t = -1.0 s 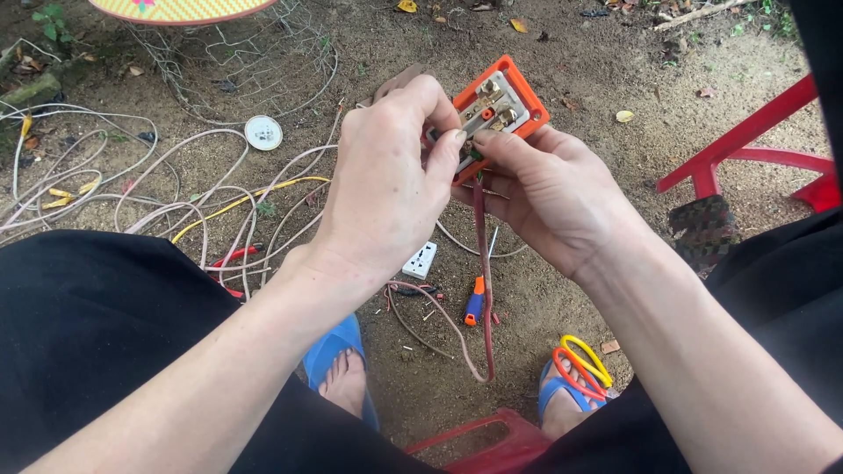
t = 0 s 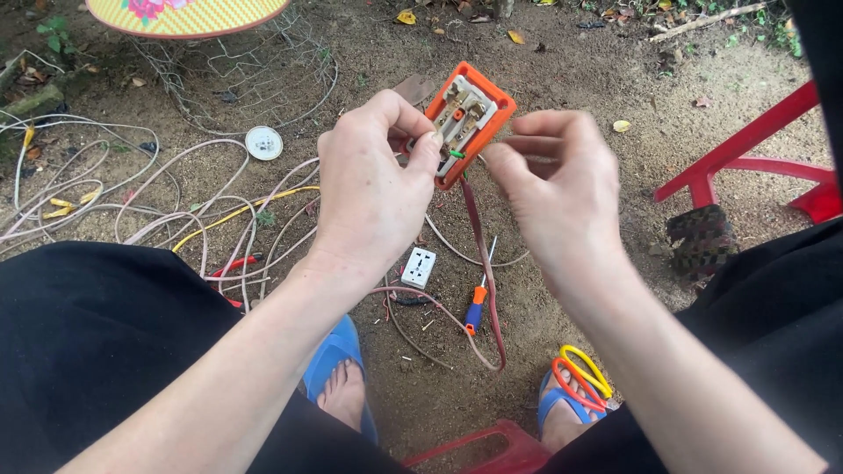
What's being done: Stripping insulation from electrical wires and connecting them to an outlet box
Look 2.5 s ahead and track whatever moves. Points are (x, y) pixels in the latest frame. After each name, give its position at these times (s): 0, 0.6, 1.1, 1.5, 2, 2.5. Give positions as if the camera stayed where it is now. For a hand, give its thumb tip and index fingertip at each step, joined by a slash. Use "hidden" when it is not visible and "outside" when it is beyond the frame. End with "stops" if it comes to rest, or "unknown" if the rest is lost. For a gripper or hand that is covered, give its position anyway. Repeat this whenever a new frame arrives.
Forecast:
orange outlet box: (460, 124) (464, 122) (460, 132) (456, 138) (457, 149) (458, 145)
reddish-pink electrical cable: (490, 283) (490, 283) (491, 287) (492, 287) (500, 296) (504, 295)
left hand: (429, 146)/(432, 147) (441, 155)/(435, 157) (442, 169)/(436, 166) (441, 175)/(434, 170) (442, 178)/(441, 183) (445, 172)/(444, 175)
right hand: (493, 158)/(505, 138) (470, 169)/(475, 168) (470, 180)/(468, 173) (469, 183)/(473, 179) (467, 190)/(465, 184) (472, 182)/(471, 179)

